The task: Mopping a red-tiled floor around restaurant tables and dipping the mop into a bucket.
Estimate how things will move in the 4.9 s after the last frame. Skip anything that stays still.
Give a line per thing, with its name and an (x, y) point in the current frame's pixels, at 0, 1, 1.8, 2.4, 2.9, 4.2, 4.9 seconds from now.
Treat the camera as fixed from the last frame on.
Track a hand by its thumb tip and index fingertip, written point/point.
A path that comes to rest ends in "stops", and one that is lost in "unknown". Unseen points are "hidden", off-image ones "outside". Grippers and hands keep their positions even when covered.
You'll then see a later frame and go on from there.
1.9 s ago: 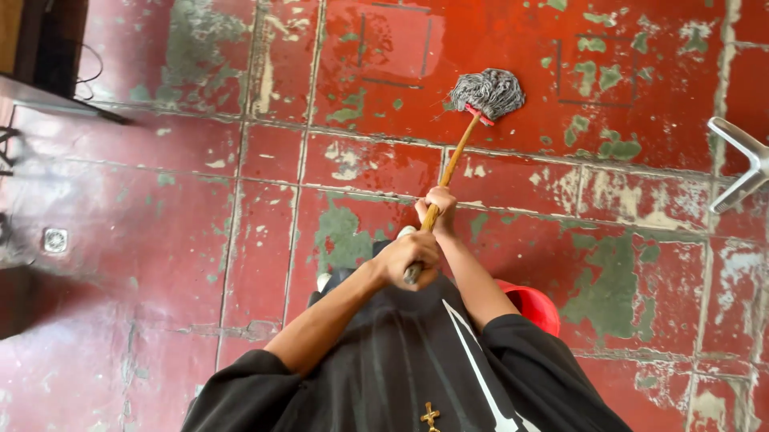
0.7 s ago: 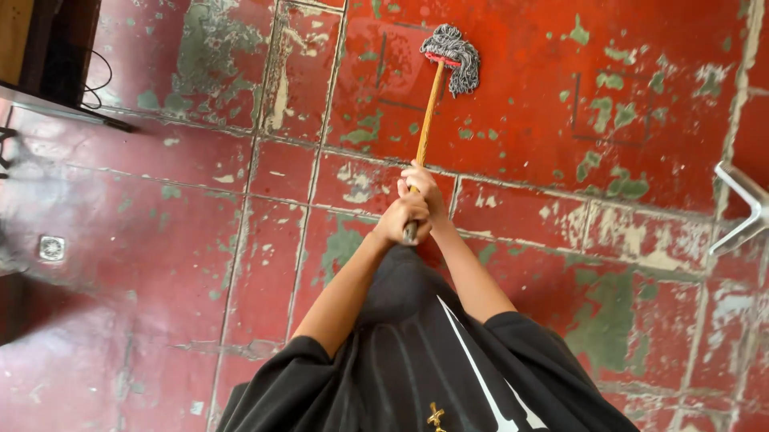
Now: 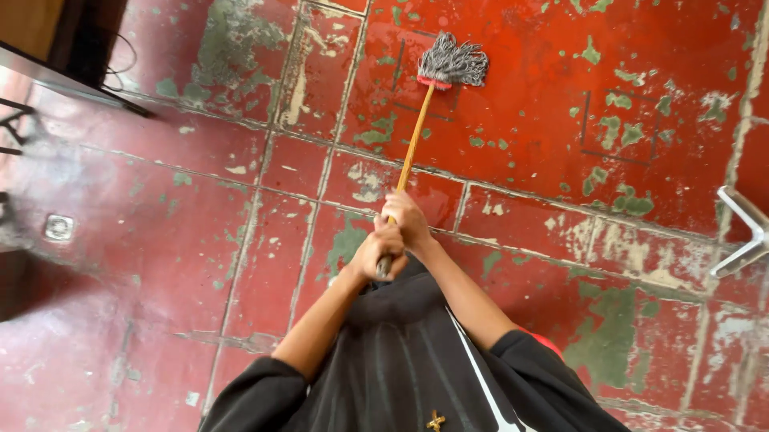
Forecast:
string mop with wooden handle: (416, 137) (390, 93) (366, 131) (309, 201) (329, 57) (147, 220) (163, 149)
left hand: (400, 257)/(390, 256) (393, 196)/(378, 202) (366, 257)/(352, 263) (321, 358)/(302, 363) (360, 161)/(353, 161) (99, 401)/(69, 403) (149, 298)/(123, 299)
right hand: (377, 219)/(389, 219) (365, 186)/(374, 184) (341, 229)/(356, 231) (296, 314)/(314, 309) (332, 134)/(338, 133) (124, 323)/(142, 327) (155, 243)/(166, 244)

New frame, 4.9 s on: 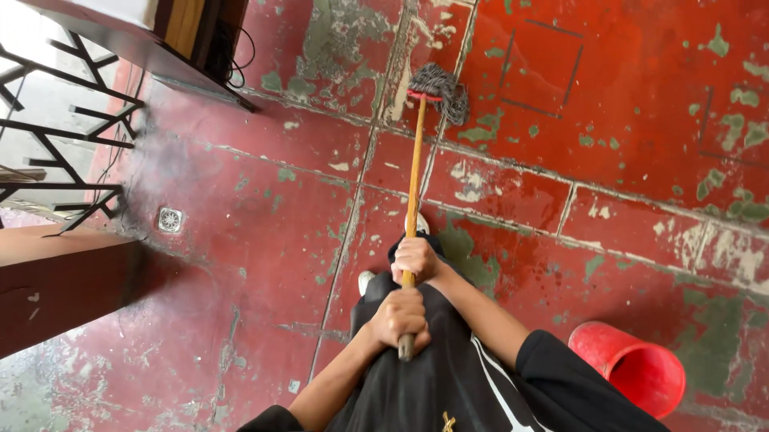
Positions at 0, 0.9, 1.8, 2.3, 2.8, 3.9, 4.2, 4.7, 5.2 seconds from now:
string mop with wooden handle: (416, 174) (376, 173) (310, 224) (335, 167) (371, 58) (311, 169) (333, 57) (357, 33) (388, 167)
left hand: (426, 325)/(407, 327) (384, 327)/(370, 326) (309, 384)/(287, 391) (342, 317)/(324, 319) (391, 164)/(384, 164) (335, 313)/(320, 315) (366, 169)/(356, 171) (411, 146)/(403, 147) (486, 286)/(477, 295)
right hand: (394, 265)/(408, 267) (354, 267)/(372, 268) (299, 304)/(316, 308) (324, 256)/(334, 259) (366, 124)/(369, 118) (302, 271)/(319, 276) (332, 136)/(338, 135) (367, 126)/(377, 117) (423, 269)/(441, 260)

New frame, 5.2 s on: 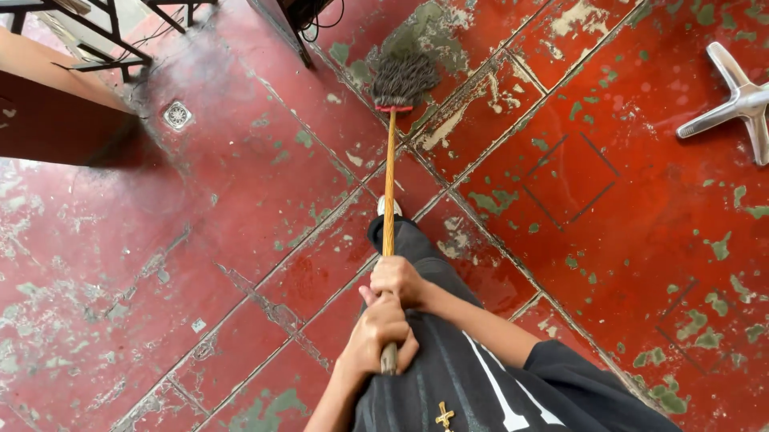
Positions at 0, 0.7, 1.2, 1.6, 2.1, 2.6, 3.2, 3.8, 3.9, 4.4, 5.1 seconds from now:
string mop with wooden handle: (389, 186) (431, 44) outside (453, 82) (447, 113) outside (443, 25) (457, 85) (441, 63) (411, 20) (486, 138)
left hand: (409, 335)/(396, 339) (444, 156)/(436, 157) (480, 96)/(472, 97) (499, 210)/(487, 215) (516, 257)/(502, 258) (482, 84)/(481, 82) (502, 146)/(500, 142) (553, 195)/(542, 211) (529, 179)/(521, 183) (487, 107)/(484, 108) (622, 235)/(616, 243)
right hand: (368, 288)/(387, 291) (408, 130)/(418, 136) (441, 80)/(452, 79) (446, 187)/(459, 186) (466, 229)/(475, 224) (446, 70)/(452, 68) (457, 127)/(462, 122) (485, 184)/(498, 179) (473, 162)/(484, 156) (444, 96)/(449, 93) (535, 218)/(542, 215)

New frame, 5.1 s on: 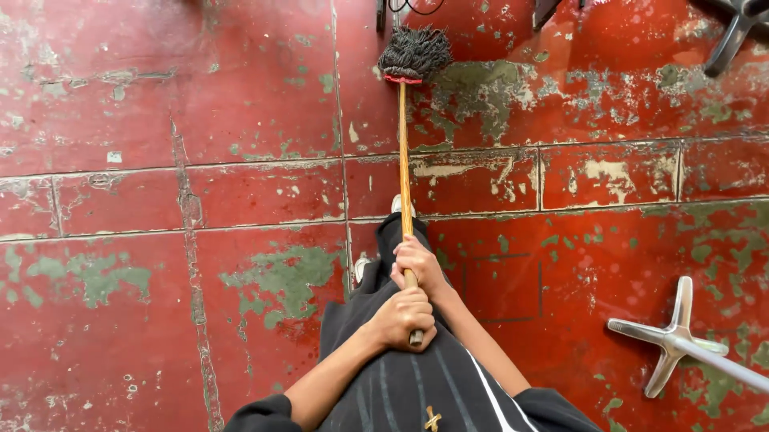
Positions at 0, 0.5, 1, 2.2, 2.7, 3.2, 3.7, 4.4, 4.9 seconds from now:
string mop with wooden handle: (404, 166) (421, 49) (419, 52) (302, 160) (272, 352) outside outside outside outside
left hand: (432, 326)/(420, 327) (450, 180)/(450, 178) (457, 182)/(449, 184) (223, 308)/(202, 292) outside outside outside outside outside
right hand: (395, 264)/(401, 266) (427, 128)/(425, 114) (415, 142)/(424, 142) (315, 177)/(321, 189) (270, 320)/(267, 331) (261, 386)/(257, 389) outside/(281, 431) outside outside

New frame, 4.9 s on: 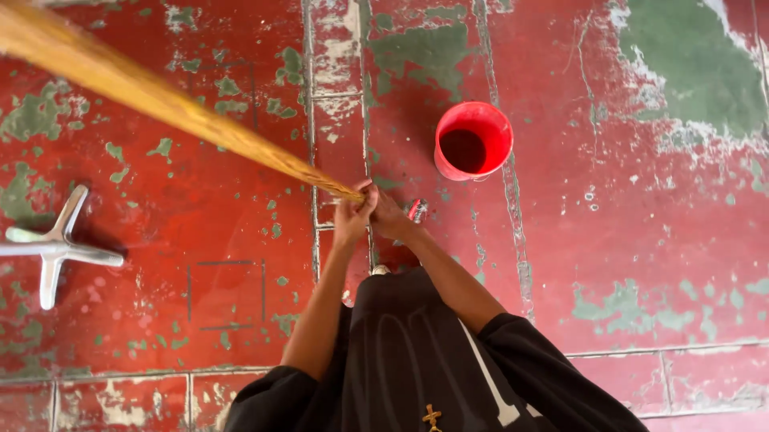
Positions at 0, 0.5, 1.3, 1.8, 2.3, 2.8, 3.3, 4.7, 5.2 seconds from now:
string mop with wooden handle: (306, 173) (367, 155) (396, 152) (373, 104) (399, 58) (471, 84) (512, 48) outside outside
red plastic bucket: (472, 142) (472, 142) (472, 142) (472, 142) (472, 142) (472, 142) (469, 115) (599, 56) (624, 43)
left hand: (375, 196)/(370, 183) (398, 150)/(405, 156) (444, 130)/(438, 142) (421, 90)/(422, 94) (441, 52)/(437, 64) (501, 75)/(488, 74) (540, 48)/(522, 43) outside outside
right hand: (363, 212)/(357, 196) (411, 205)/(423, 187) (445, 159)/(440, 134) (415, 107)/(418, 91) (421, 68)/(435, 46) (463, 85)/(466, 76) (507, 37)/(507, 36) outside outside

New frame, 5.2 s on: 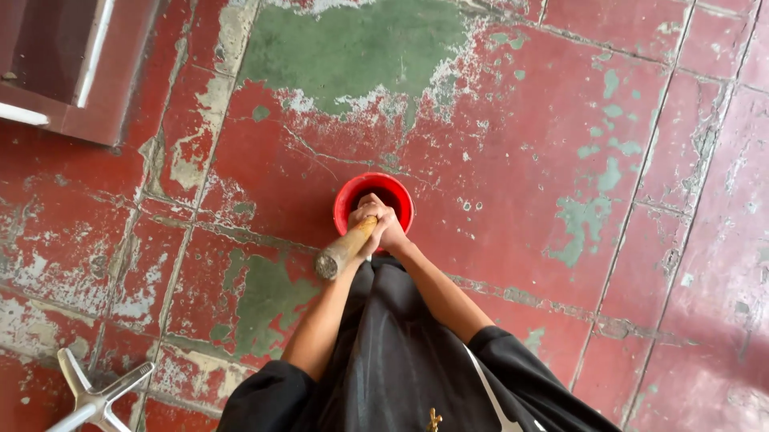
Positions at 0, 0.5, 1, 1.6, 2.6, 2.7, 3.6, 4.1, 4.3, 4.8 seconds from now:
string mop with wooden handle: (364, 230) (386, 178) (400, 76) outside outside outside outside outside outside outside
red plastic bucket: (374, 204) (387, 157) (429, 56) (444, 43) outside outside outside stops
left hand: (390, 216)/(384, 218) (414, 156)/(401, 163) (431, 44)/(421, 52) outside outside outside outside outside outside outside
right hand: (358, 222)/(358, 216) (382, 163)/(383, 148) (405, 50)/(406, 45) outside outside outside outside outside outside outside

